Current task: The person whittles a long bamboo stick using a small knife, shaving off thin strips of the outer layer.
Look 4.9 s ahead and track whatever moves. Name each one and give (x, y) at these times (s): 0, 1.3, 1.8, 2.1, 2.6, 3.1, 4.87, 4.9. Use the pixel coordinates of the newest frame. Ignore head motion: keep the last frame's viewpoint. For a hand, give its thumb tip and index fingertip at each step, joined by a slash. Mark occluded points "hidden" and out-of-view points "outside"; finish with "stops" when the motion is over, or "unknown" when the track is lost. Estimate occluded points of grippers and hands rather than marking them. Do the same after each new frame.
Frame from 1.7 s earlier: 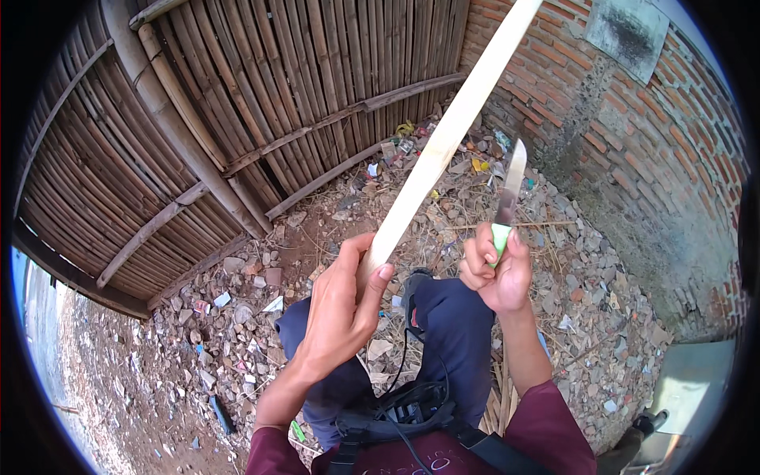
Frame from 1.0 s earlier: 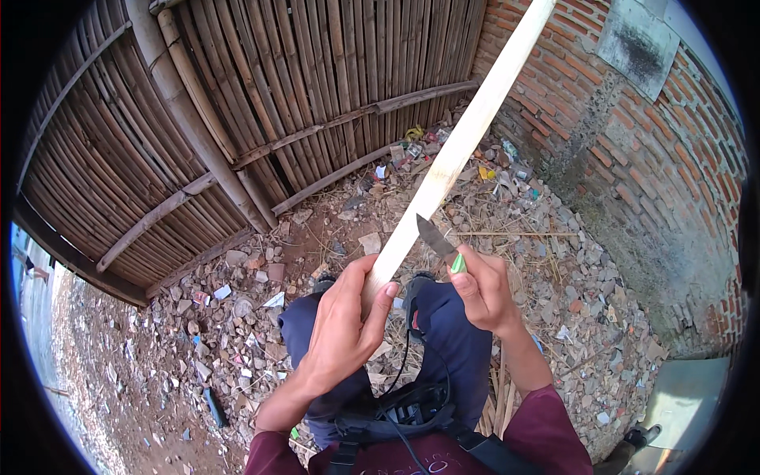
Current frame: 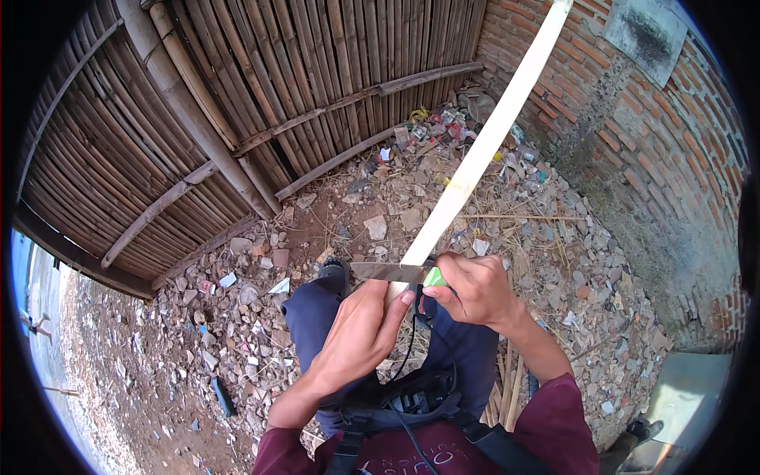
long flat bamboo stick: (456, 194) (441, 198) (417, 194) (411, 203) (402, 199) (409, 189) (411, 199) (409, 198)
small knife with green handle: (413, 274) (433, 250) (416, 238) (415, 238) (418, 197) (424, 165) (419, 195) (418, 195)
left hand: (410, 296)/(394, 297) (396, 302)/(387, 292) (381, 301)/(371, 294) (381, 291)/(374, 294) (406, 255)/(392, 259) (419, 221)/(405, 227) (400, 265)/(397, 282) (399, 264)/(397, 282)
right hand: (421, 290)/(443, 271) (434, 269)/(460, 249) (420, 257)/(446, 246) (420, 255)/(441, 247) (415, 201)/(424, 202) (425, 149)/(430, 176) (421, 177)/(424, 182) (420, 177)/(423, 182)

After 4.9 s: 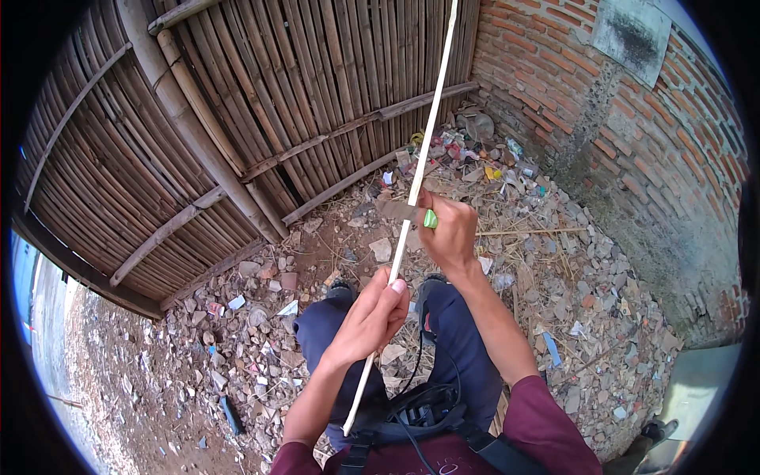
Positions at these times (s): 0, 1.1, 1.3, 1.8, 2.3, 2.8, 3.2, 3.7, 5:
long flat bamboo stick: (407, 218) (393, 216) (424, 218) (432, 230) (438, 241) (363, 226) (411, 216) (417, 213) (470, 240)
small knife with green handle: (417, 215) (408, 190) (463, 141) (480, 144) (526, 116) (503, 236) (452, 240) (425, 253) (545, 170)
left hand: (400, 279)/(399, 296) (392, 270)/(378, 277) (399, 294)/(385, 298) (400, 322)/(386, 322) (368, 373)/(354, 369) (345, 326)/(328, 323) (392, 310)/(377, 307) (404, 311)/(384, 303) (391, 366)/(375, 363)
right hand: (417, 199)/(421, 203) (410, 178)/(416, 196) (451, 148)/(452, 170) (480, 146)/(480, 160) (522, 111)/(523, 128) (492, 237)/(501, 251) (449, 218)/(451, 226) (429, 229)/(429, 233) (541, 162)/(539, 176)

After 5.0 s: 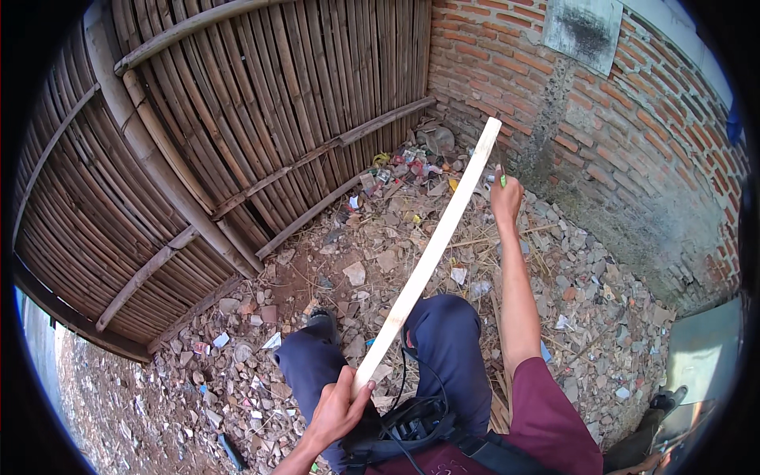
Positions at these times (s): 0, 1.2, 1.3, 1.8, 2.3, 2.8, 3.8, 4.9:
long flat bamboo stick: (432, 255) (384, 210) (378, 211) (380, 209) (378, 211) (382, 208) (379, 216) (359, 223)
small knife with green handle: (502, 176) (425, 206) (428, 209) (410, 232) (441, 213) (428, 210) (423, 223) (367, 250)
left hand: (372, 385)/(357, 384) (367, 266)/(379, 288) (369, 269)/(381, 287) (374, 276)/(379, 287) (365, 272)/(381, 291) (362, 271)/(385, 298) (379, 278)/(374, 287) (370, 281)/(359, 275)
right hand: (497, 169)/(497, 183) (398, 207)/(399, 199) (399, 216)/(399, 209) (384, 230)/(387, 231) (416, 211)/(416, 205) (400, 218)/(392, 211) (388, 232)/(386, 217) (377, 249)/(376, 249)

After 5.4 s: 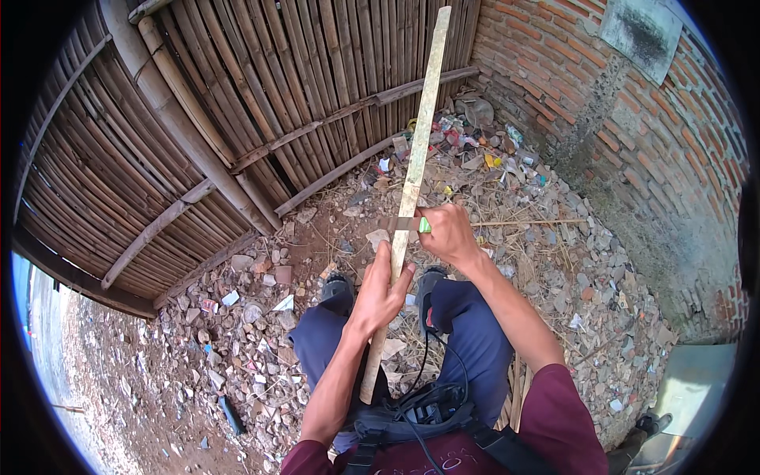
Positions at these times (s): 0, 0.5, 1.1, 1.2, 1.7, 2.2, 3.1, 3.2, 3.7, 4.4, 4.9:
long flat bamboo stick: (411, 192) (414, 195) (437, 199) (434, 200) (424, 195) (419, 194) (426, 187) (433, 182) (437, 178) (400, 223) (404, 228)
small knife with green handle: (412, 224) (423, 204) (477, 175) (468, 186) (434, 209) (429, 204) (499, 168) (493, 162) (488, 165) (424, 210) (417, 219)
left hand: (412, 266)/(399, 254) (416, 267)/(401, 258) (427, 280)/(414, 272) (428, 280)/(414, 272) (421, 268)/(403, 270) (416, 266)/(398, 268) (418, 261)/(404, 268) (422, 261)/(404, 265) (411, 262)/(395, 236) (405, 232)/(402, 239) (403, 241)/(394, 238)
right hand: (422, 223)/(419, 222) (430, 206)/(425, 199) (470, 171)/(467, 179) (463, 176)/(460, 180) (438, 202)/(436, 202) (433, 200)/(428, 197) (483, 153)/(456, 163) (475, 153)/(452, 162) (448, 172)/(442, 172) (433, 217)/(422, 212) (429, 226)/(416, 219)

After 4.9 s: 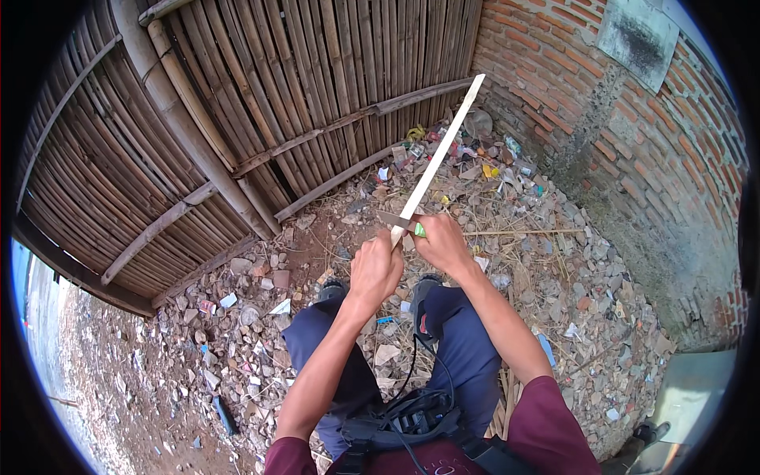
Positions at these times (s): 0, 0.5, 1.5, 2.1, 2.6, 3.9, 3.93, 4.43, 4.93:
long flat bamboo stick: (397, 234) (393, 232) (390, 235) (384, 240) (379, 241) (398, 216) (409, 226) (419, 235) (427, 248)
small knife with green handle: (410, 226) (405, 226) (403, 229) (404, 224) (417, 210) (425, 184) (445, 173) (477, 148) (519, 118)
left hand: (395, 246)/(387, 243) (391, 248)/(382, 237) (393, 247)/(383, 246) (389, 257)/(373, 247) (384, 261)/(373, 257) (400, 259)/(387, 255) (405, 267)/(392, 264) (398, 304)/(383, 303) (388, 338)/(373, 333)
right hand: (421, 232)/(409, 225) (413, 232)/(404, 231) (415, 229)/(406, 219) (419, 227)/(407, 215) (428, 215)/(420, 206) (423, 182)/(422, 179) (439, 172)/(437, 174) (482, 150)/(478, 144) (516, 117)/(513, 122)

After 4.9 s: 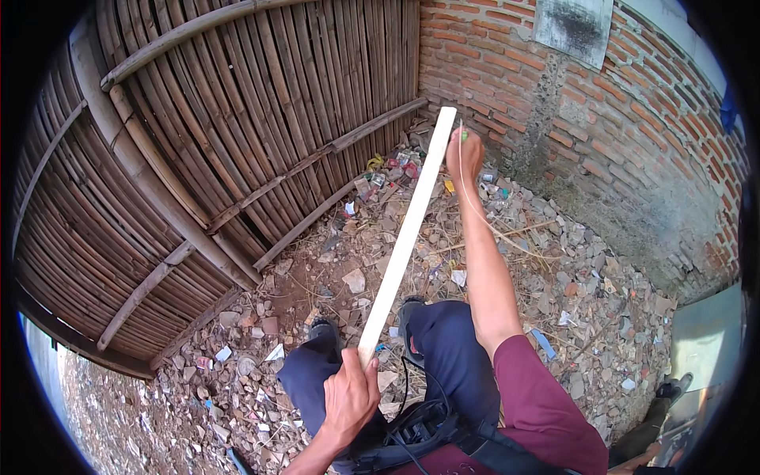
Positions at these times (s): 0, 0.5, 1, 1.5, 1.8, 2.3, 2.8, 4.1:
long flat bamboo stick: (393, 273) (308, 288) (327, 283) (345, 273) (361, 276) (365, 263) (353, 264) (360, 256)
small knife with green handle: (463, 132) (476, 239) (480, 242) (487, 247) (410, 221) (407, 231) (363, 276) (380, 238)
left hand: (374, 362)/(359, 360) (313, 311)/(298, 309) (331, 292)/(335, 293) (335, 285)/(369, 290) (348, 287)/(383, 291) (361, 337)/(368, 349) (350, 313)/(350, 319) (356, 309)/(347, 318)
right hand: (460, 131)/(458, 137) (466, 253)/(469, 256) (508, 381)/(506, 385) (468, 254)/(452, 251) (385, 229)/(378, 239) (385, 234)/(378, 240) (375, 274)/(365, 267) (390, 238)/(383, 233)

